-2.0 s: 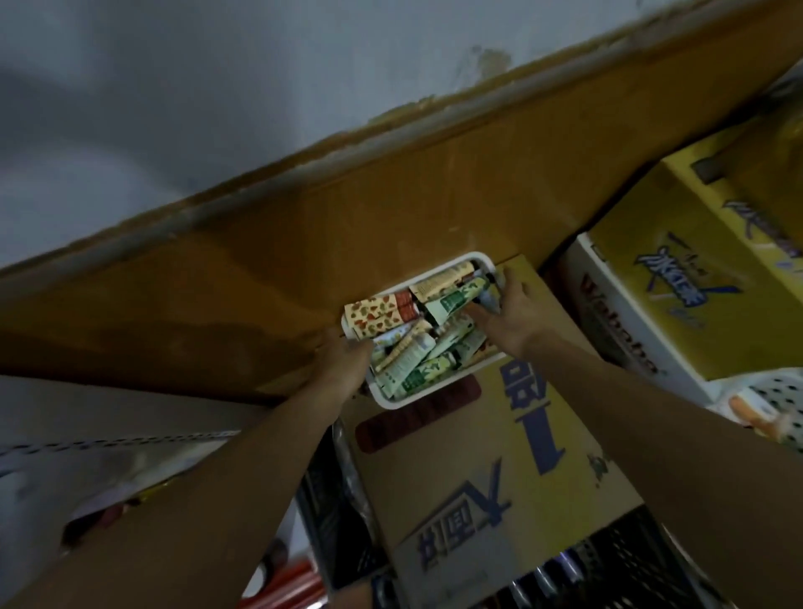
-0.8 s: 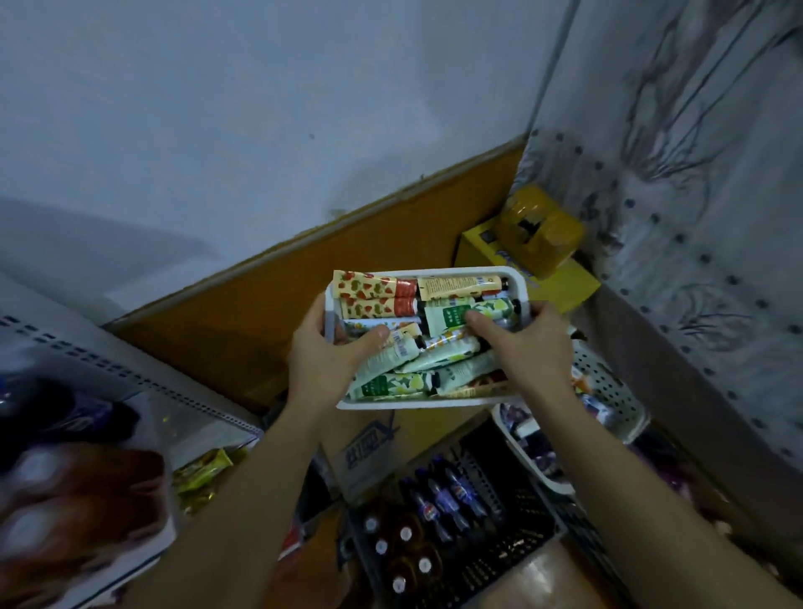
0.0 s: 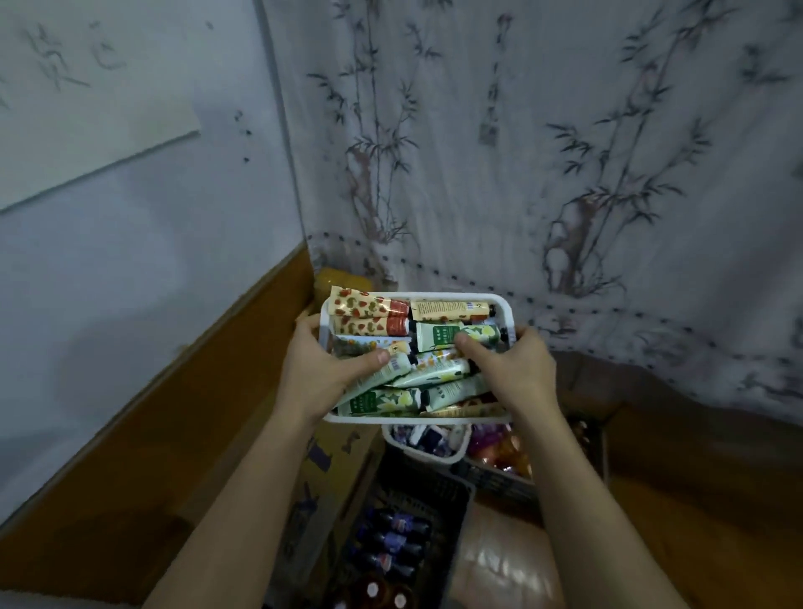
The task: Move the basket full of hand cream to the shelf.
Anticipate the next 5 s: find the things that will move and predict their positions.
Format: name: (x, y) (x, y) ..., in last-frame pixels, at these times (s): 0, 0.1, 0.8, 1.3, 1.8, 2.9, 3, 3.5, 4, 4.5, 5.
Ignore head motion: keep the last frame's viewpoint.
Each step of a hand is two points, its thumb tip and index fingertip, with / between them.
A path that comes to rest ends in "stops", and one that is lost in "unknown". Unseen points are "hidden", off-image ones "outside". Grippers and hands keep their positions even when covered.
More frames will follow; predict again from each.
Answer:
white perforated basket of hand cream: (418, 358) (439, 376) outside hidden hidden hidden hidden hidden hidden hidden hidden
left hand: (388, 353)/(343, 318) (409, 369)/(367, 327) unknown
right hand: (457, 332)/(494, 339) (483, 353)/(525, 360) unknown

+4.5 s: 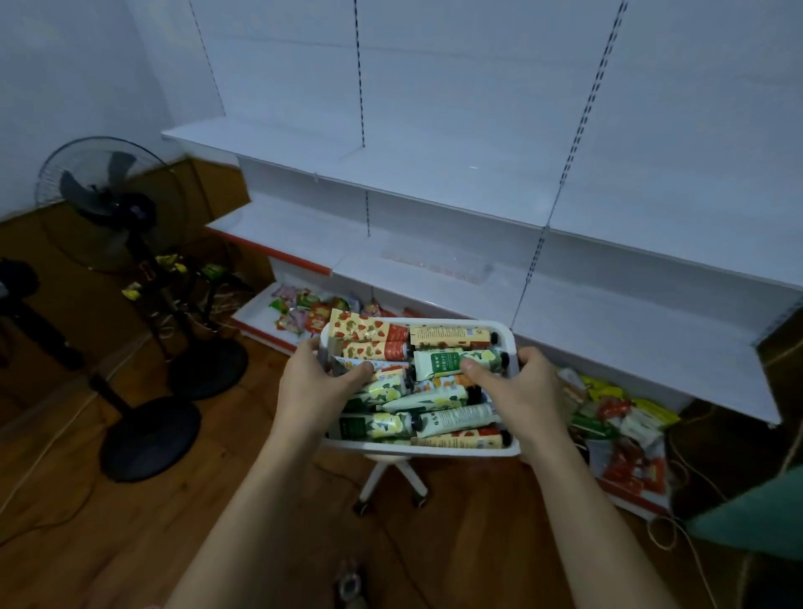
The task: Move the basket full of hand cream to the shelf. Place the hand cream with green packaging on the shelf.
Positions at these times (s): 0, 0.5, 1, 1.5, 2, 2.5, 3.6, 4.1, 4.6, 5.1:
white perforated basket of hand cream: (419, 387) (373, 249) (365, 230) (357, 229) (402, 247) (445, 264) (538, 286) (527, 286) stops
green-label hand cream tube: hidden hidden hidden hidden hidden hidden hidden (521, 273) (517, 273) (521, 247)
left hand: (374, 361)/(339, 343) (346, 231)/(326, 229) (345, 220)/(318, 218) (344, 218)/(323, 219) (390, 238)/(378, 234) (433, 246)/(426, 243) (519, 263)/(518, 264) (502, 269)/(506, 263) (506, 258)/(512, 255) (520, 255)/(525, 251)
right hand: (460, 361)/(491, 361) (402, 233)/(421, 237) (383, 213)/(397, 214) (373, 218)/(386, 218) (418, 238)/(427, 244) (465, 257)/(477, 266) (572, 269)/(576, 287) (546, 271)/(555, 266) (521, 272)/(516, 263) (525, 251)/(529, 250)

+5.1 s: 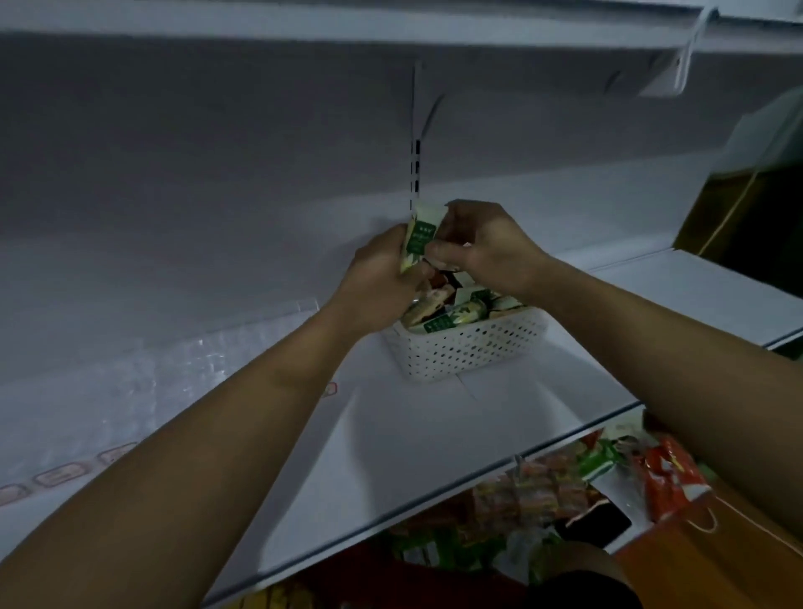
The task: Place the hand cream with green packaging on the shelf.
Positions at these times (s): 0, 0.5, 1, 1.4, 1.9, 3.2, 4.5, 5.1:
green-label hand cream tube: (422, 239) (395, 248) (349, 259) (334, 257) (328, 256) (229, 311) outside outside
green-label hand cream tube: hidden (446, 243) (371, 262) (358, 255) (352, 259) (255, 307) outside outside
cream and red patterned hand cream tube: hidden (426, 308) (421, 308) (411, 240) hidden hidden hidden hidden
light blue and orange hand cream tube: hidden hidden hidden (417, 297) (406, 302) (258, 266) outside outside
cream and red patterned hand cream tube: (405, 273) (405, 273) (405, 273) (405, 273) (405, 273) (296, 259) outside outside
left hand: (427, 264)/(432, 248) (432, 264)/(421, 253) (392, 279)/(388, 271) (384, 260)/(375, 256) (379, 261)/(368, 258) (282, 301)/(278, 283) outside outside
right hand: (431, 246)/(438, 241) (454, 218)/(451, 215) (438, 299)/(418, 291) (445, 240)/(439, 231) (416, 308)/(419, 288) (292, 256)/(290, 262) outside outside

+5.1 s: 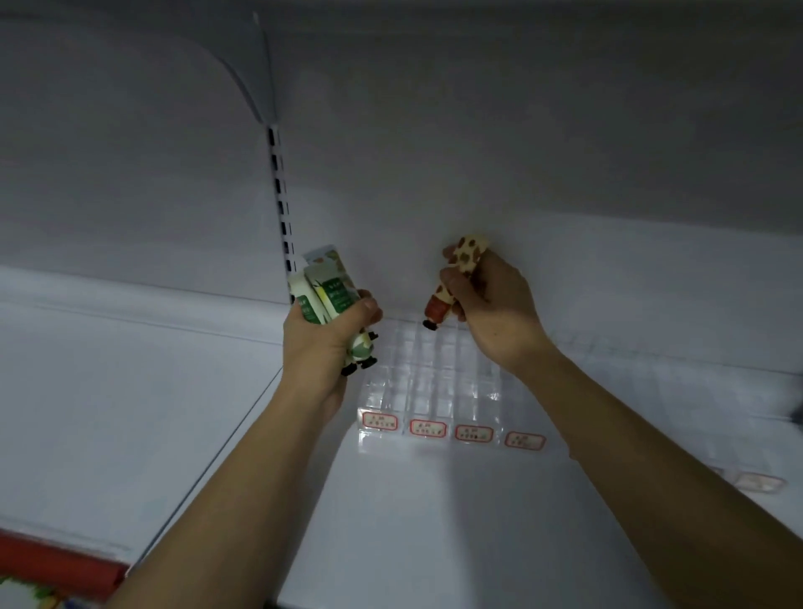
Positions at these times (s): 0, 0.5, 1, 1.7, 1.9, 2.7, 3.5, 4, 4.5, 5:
green-label hand cream tube: (309, 308) (310, 315) (321, 314) (334, 321) (335, 320) (364, 334) (384, 337) (383, 337) (373, 334) (311, 321)
green-label hand cream tube: (339, 305) (337, 319) (351, 320) (365, 330) (366, 329) (396, 333) (423, 331) (420, 332) (429, 335) (410, 277)
cream and red patterned hand cream tube: hidden hidden hidden hidden hidden (365, 287) (389, 302) (387, 302) (385, 312) (310, 287)
light blue and orange hand cream tube: (331, 267) (348, 296) (362, 297) (397, 302) (398, 301) (497, 278) (475, 296) (469, 310) (464, 341) (464, 341)
cream and red patterned hand cream tube: (454, 281) (440, 294) (430, 298) (432, 307) (432, 309) (418, 330) stops
left hand: (377, 308)/(360, 293) (371, 317)/(360, 298) (381, 326)/(374, 309) (396, 334)/(378, 310) (399, 332)/(381, 309) (417, 332)/(400, 309) (437, 339)/(422, 306) (436, 339)/(425, 309) (440, 347)/(418, 317) (350, 315)/(337, 305)
right hand: (448, 267)/(442, 262) (437, 285)/(441, 275) (424, 290)/(439, 295) (427, 288)/(442, 311) (423, 292)/(439, 316) (497, 268)/(504, 278) (473, 272)/(486, 293) (464, 295)/(477, 311) (453, 291)/(468, 293) (418, 248)/(425, 265)

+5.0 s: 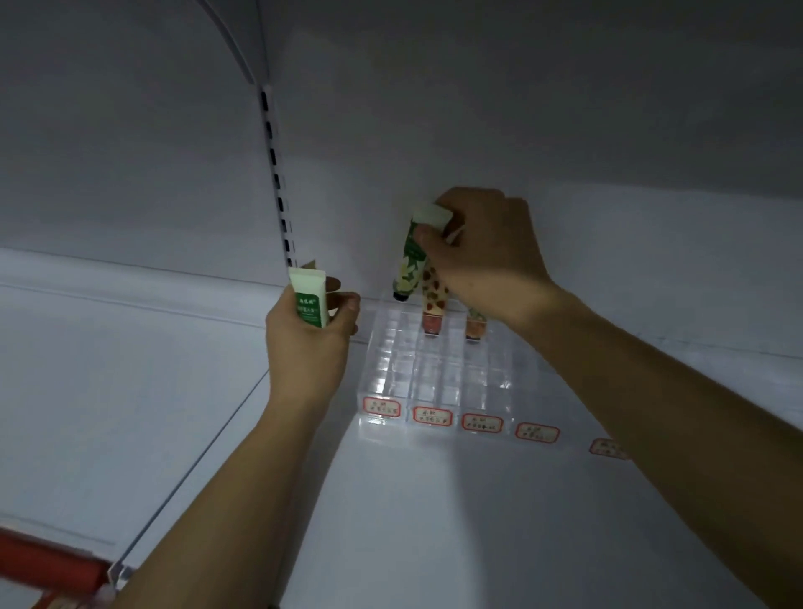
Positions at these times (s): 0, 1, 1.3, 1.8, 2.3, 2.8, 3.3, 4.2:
green-label hand cream tube: (310, 303) (343, 314) (322, 309) (350, 314) (362, 315) (362, 318) (364, 319) (392, 282)
green-label hand cream tube: (417, 251) (391, 283) (394, 274) stops
cream and red patterned hand cream tube: (309, 266) (346, 278) (346, 292) (417, 283) (430, 280) (438, 286) (435, 304) (433, 309)
left hand: (352, 297)/(338, 286) (378, 321)/(361, 293) (374, 316)/(381, 283) (410, 308)/(404, 290) (422, 315)/(408, 301) (408, 307)/(402, 303) (411, 308)/(404, 306) (398, 325)/(384, 302)
right hand: (426, 223)/(433, 241) (385, 238)/(397, 237) (378, 229)/(378, 212) (448, 242)/(423, 245) (437, 249)/(434, 253) (442, 252)/(446, 270) (434, 276)/(449, 292) (398, 224)/(411, 244)

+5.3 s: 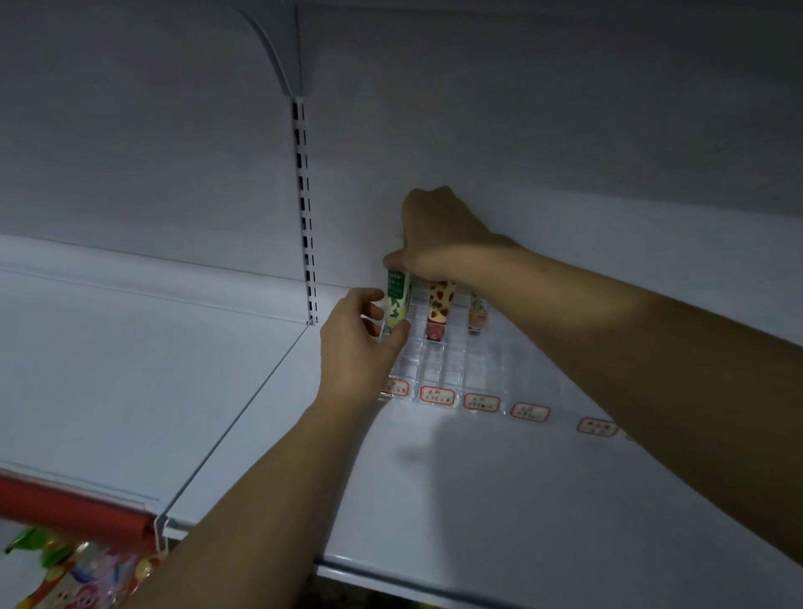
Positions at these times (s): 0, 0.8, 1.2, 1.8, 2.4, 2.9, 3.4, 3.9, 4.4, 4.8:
green-label hand cream tube: (398, 293) (427, 294) hidden hidden hidden hidden hidden hidden hidden hidden
left hand: (406, 319)/(383, 293) (701, 435)/(704, 404) outside outside outside outside outside outside outside outside
right hand: (386, 257)/(410, 243) outside/(799, 317) outside outside outside outside outside outside outside outside

